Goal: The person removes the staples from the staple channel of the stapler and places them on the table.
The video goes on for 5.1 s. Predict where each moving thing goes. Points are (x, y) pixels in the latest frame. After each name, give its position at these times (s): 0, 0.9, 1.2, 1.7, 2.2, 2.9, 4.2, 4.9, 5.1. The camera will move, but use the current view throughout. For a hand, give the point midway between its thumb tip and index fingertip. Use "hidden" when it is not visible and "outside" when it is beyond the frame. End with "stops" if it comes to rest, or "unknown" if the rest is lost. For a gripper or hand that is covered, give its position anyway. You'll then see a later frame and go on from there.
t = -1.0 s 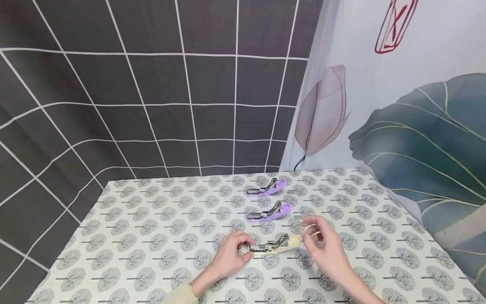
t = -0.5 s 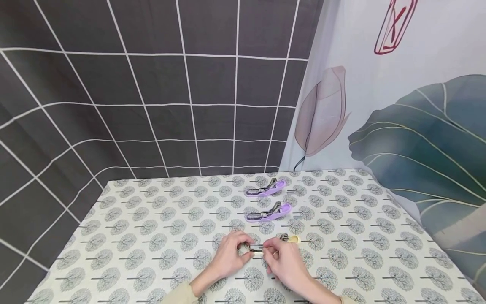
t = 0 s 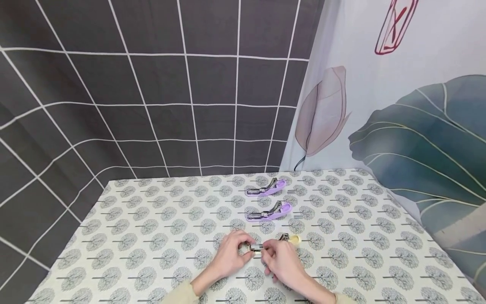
strip of metal staples: hidden hidden hidden hidden hidden (260, 244) (290, 227) (307, 231) (308, 235)
right hand: (263, 253) (260, 251) (260, 250) (261, 250) (260, 252) (259, 248) (294, 231) (313, 234) (316, 239)

